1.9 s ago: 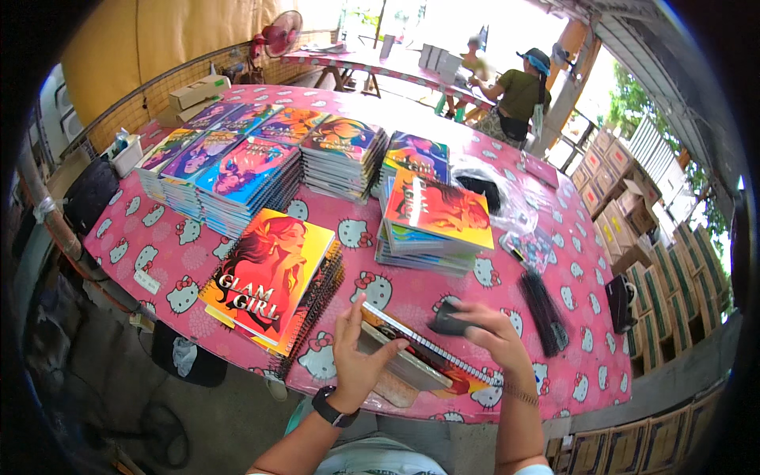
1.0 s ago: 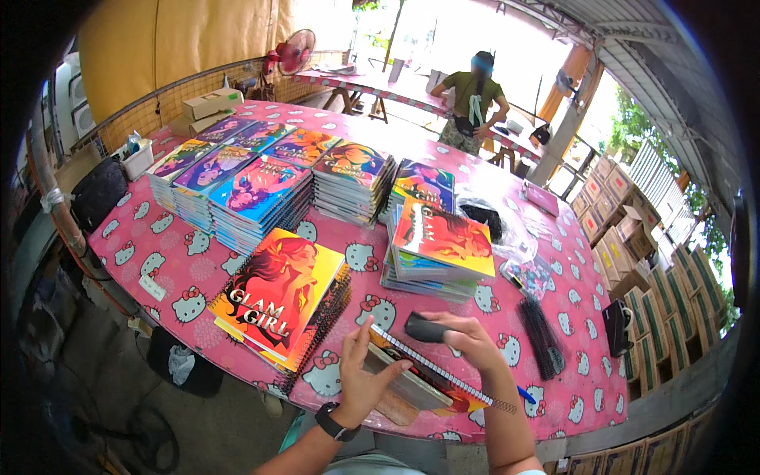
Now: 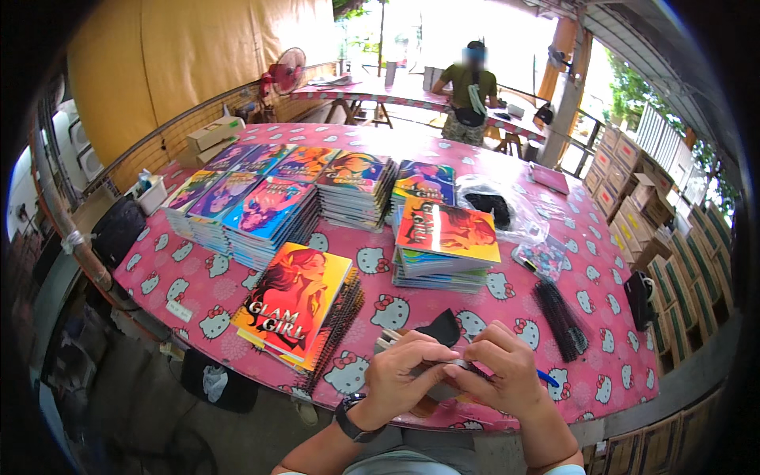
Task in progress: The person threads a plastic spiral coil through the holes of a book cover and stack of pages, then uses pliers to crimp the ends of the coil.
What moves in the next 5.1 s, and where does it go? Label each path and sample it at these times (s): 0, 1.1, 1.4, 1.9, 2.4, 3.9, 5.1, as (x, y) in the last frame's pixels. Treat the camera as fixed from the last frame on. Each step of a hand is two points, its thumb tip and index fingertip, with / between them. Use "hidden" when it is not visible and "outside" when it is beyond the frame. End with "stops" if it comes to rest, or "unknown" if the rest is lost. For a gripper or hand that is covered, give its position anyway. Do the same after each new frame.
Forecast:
orange Glam Girl notebook: (457, 380) (286, 315) (293, 311) stops
orange Glam Girl notebook: (449, 230) (449, 230) (447, 234) (453, 322) (410, 349) (427, 351) (422, 339)
wooden slotted book stand: (416, 386) (416, 386) (416, 386) (416, 386) (416, 386) (416, 386) (411, 350)
left hand: (449, 367)/(449, 352) (346, 306)/(343, 269) (365, 303)/(358, 249) (392, 322)/(378, 290) (380, 341)/(360, 307) (455, 389)/(463, 381) (471, 388)/(471, 377)
right hand: (451, 372)/(463, 355) (479, 296)/(487, 279) (488, 254)/(497, 255) (504, 354)/(515, 339) (452, 389)/(454, 373) (490, 391)/(487, 376) (438, 344)/(448, 311)

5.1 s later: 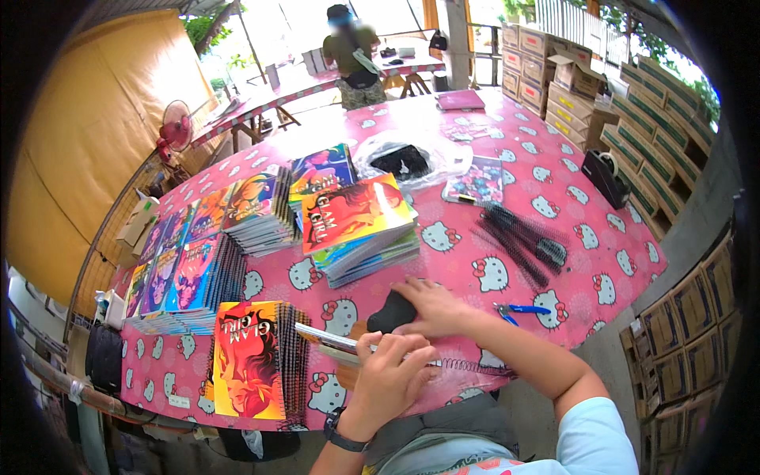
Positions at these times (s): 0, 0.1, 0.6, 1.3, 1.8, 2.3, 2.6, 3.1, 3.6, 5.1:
orange Glam Girl notebook: (354, 348) (351, 345) (360, 348) (362, 353) (366, 354) (384, 358) (375, 355) (374, 363) (380, 364) (386, 353)
black rubber pad: (392, 312) (388, 312) (452, 330) (438, 328) (421, 325) (431, 329) (430, 338) (425, 331) (433, 327) (375, 324)
wooden slotted book stand: (354, 359) (350, 360) (354, 358) (364, 359) (339, 378) (315, 397) stops
black spiral coil: (469, 366) (461, 365) (481, 360) (469, 371) (443, 367) (424, 380) (412, 382) (411, 384) (431, 375) (393, 362)
left hand: (436, 369)/(432, 359) (435, 364)/(431, 355) (433, 364)/(418, 350) (415, 371)/(390, 331) (387, 355)/(306, 318) (377, 353)/(307, 321) (380, 349)/(322, 317) (388, 353)/(386, 342) (402, 357)/(397, 346) (357, 344)/(328, 320)
right hand: (398, 327)/(394, 290) (389, 332)/(384, 299) (464, 334)/(441, 325) (429, 340)/(436, 321) (427, 339)/(414, 329) (448, 339)/(422, 329) (467, 343)/(420, 340) (466, 327)/(417, 330) (469, 321)/(427, 324) (388, 327)/(375, 321)

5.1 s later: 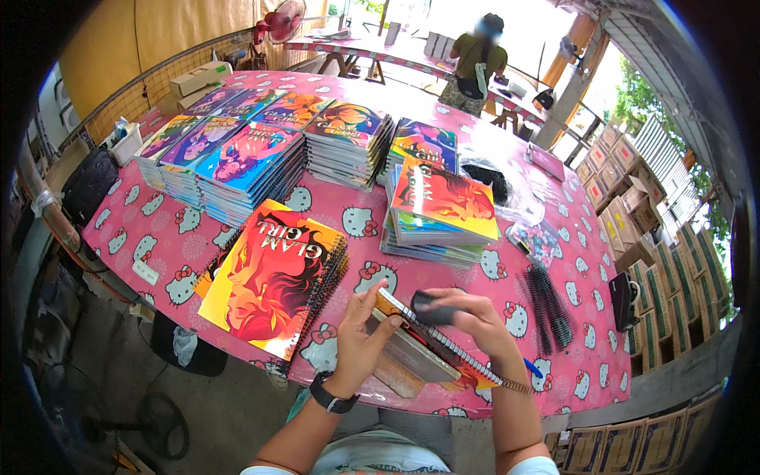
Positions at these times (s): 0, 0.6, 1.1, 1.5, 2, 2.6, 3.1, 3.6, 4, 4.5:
orange Glam Girl notebook: (437, 343) (438, 344) (471, 370) (479, 389) (290, 235) (263, 257) (256, 262) stops
orange Glam Girl notebook: (448, 199) (448, 199) (448, 199) (448, 199) (448, 199) (454, 210) (471, 234) (483, 313) (472, 340) (403, 332)
black rubber pad: (433, 310) (423, 291) (441, 305) stops
black spiral coil: (463, 355) (452, 347) (487, 356) (494, 375) (210, 210) (221, 247) (222, 247) (222, 247) (222, 247) hidden
left hand: (400, 319)/(382, 281) (399, 322)/(380, 282) (449, 343)/(452, 322) (474, 369)/(478, 350) (191, 257)/(175, 234) (304, 320)/(301, 288) (360, 323)/(358, 293) (418, 303)/(385, 232) (409, 315)/(412, 281) (378, 289)/(357, 256)
right hand: (452, 320)/(431, 307) (441, 299)/(420, 292) (481, 363)/(484, 329) (474, 381)/(494, 356) (527, 231)/(523, 229) (486, 243)/(490, 241) (499, 257)/(499, 251) (509, 352)/(512, 340) (473, 377)/(481, 362) (435, 387)/(438, 344)

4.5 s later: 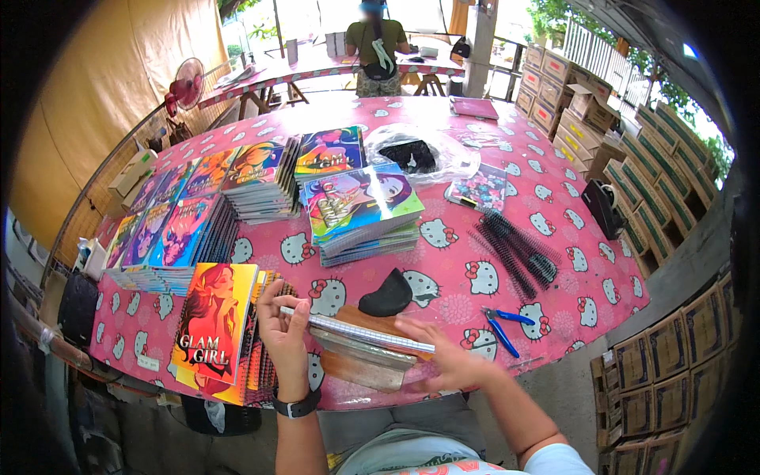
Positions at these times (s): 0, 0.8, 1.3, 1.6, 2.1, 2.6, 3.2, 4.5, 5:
orange Glam Girl notebook: (359, 334) (358, 330) (357, 332) (358, 334) (351, 339) (348, 328) (345, 323) (359, 340) (374, 331)
black rubber pad: (387, 296) (387, 296) (387, 296) (387, 296) (387, 296) (405, 300) (453, 327) (402, 320) (400, 304)
wooden slotted book stand: (366, 353) (366, 353) (366, 353) (366, 353) (366, 353) (353, 336) (350, 340) (343, 356) (298, 370)
black spiral coil: hidden (472, 321) (461, 353) (458, 357) (474, 378) (460, 370) (468, 354) (454, 362) (447, 348)
left hand: (308, 306)/(286, 282) (440, 361)/(426, 329) (415, 362)/(419, 353) (414, 364)/(419, 353) (423, 373)/(420, 359) (426, 366)/(422, 351) (434, 361)/(428, 344) (393, 357)/(370, 293) (359, 328)/(314, 293)
right hand: (414, 374)/(398, 332) (469, 343)/(455, 326) (456, 365)/(446, 348) (456, 367)/(440, 354) (450, 353)/(435, 323) (400, 323)/(405, 290) (478, 323)/(442, 328) (426, 340)/(407, 326) (405, 318)/(403, 303)

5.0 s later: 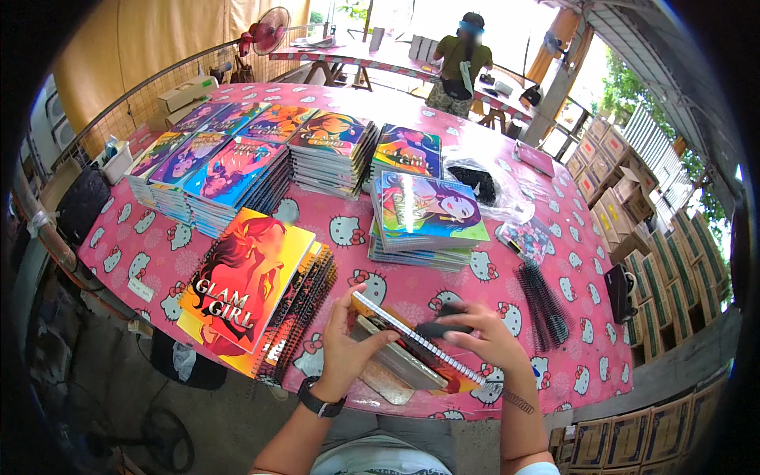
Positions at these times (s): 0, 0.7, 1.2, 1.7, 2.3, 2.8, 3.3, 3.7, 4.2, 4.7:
orange Glam Girl notebook: (416, 342) (422, 345) (423, 345) (444, 362) (462, 368) (253, 251) (258, 281) (257, 280) stops
green and purple notebook: (432, 208) (432, 208) (432, 208) (432, 208) (432, 208) (432, 208) (432, 208) (432, 208) (432, 208) (459, 213)
black rubber pad: (444, 323) (421, 310) (410, 297) (432, 311) stops
wooden slotted book stand: (398, 366) (398, 366) (398, 366) (398, 366) (398, 366) (398, 366) (398, 366) (398, 366) (398, 366) (455, 374)
black spiral coil: (473, 376) (457, 360) (443, 348) (453, 348) (460, 346) (328, 292) (302, 312) (296, 312) (296, 299) (296, 299)
left hand: (397, 334)/(363, 285) (394, 331)/(367, 284) (396, 332)/(369, 284) (410, 329)/(408, 302) (458, 364)/(455, 334) (163, 304)/(145, 275) (189, 282)/(201, 269) (176, 286)/(198, 276) (292, 355)/(267, 320) (427, 357)/(438, 317)
right hand: (447, 338)/(441, 323) (441, 329)/(425, 314) (414, 308)/(419, 287) (448, 348)/(442, 300) (465, 362)/(477, 348) (400, 198)/(381, 187) (334, 229)/(318, 231) (333, 242)/(322, 235) (485, 236)/(483, 220) (500, 229)/(503, 228)

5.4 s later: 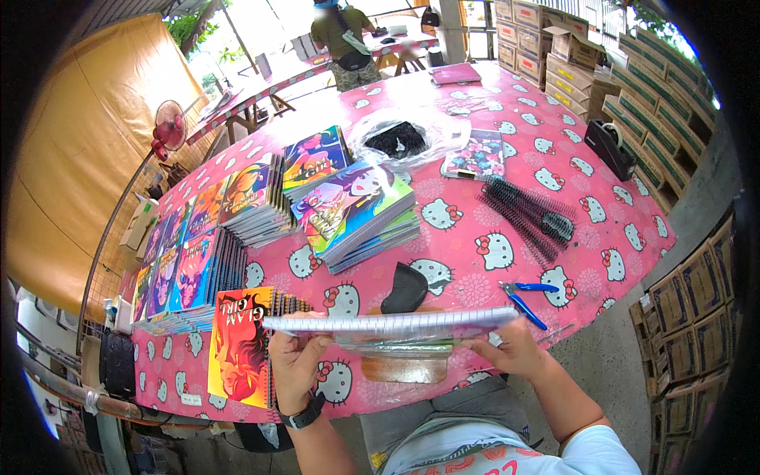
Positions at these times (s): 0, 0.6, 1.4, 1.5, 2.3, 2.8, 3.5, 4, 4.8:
green and purple notebook: (392, 328) (373, 338) (367, 335) (369, 334) (367, 344) (364, 339) (353, 336) (347, 337) (371, 344)
black rubber pad: (406, 289) (406, 289) (406, 289) (406, 289) (406, 289) (406, 289) (438, 301) (463, 311) (440, 308)
wooden slotted book stand: (404, 356) (404, 356) (404, 356) (404, 356) (404, 356) (404, 356) (352, 353) (342, 360) (375, 365)
black spiral coil: hidden hidden (486, 296) (480, 318) (475, 346) (475, 352) (486, 355) (505, 346) (479, 337)
left hand: (328, 336)/(316, 319) (300, 322)/(304, 322) (452, 342)/(439, 318) (452, 345)/(441, 320) (427, 361)/(427, 353) (446, 358)/(440, 342) (454, 346)/(448, 343) (457, 357)/(441, 340) (411, 350)/(391, 319)
right hand: (469, 347)/(472, 333) (503, 223)/(511, 218) (492, 312)/(477, 282) (490, 326)/(472, 299) (474, 352)/(450, 345) (464, 339)/(443, 312) (438, 322)/(437, 283) (494, 305)/(460, 306) (455, 330)/(440, 312)

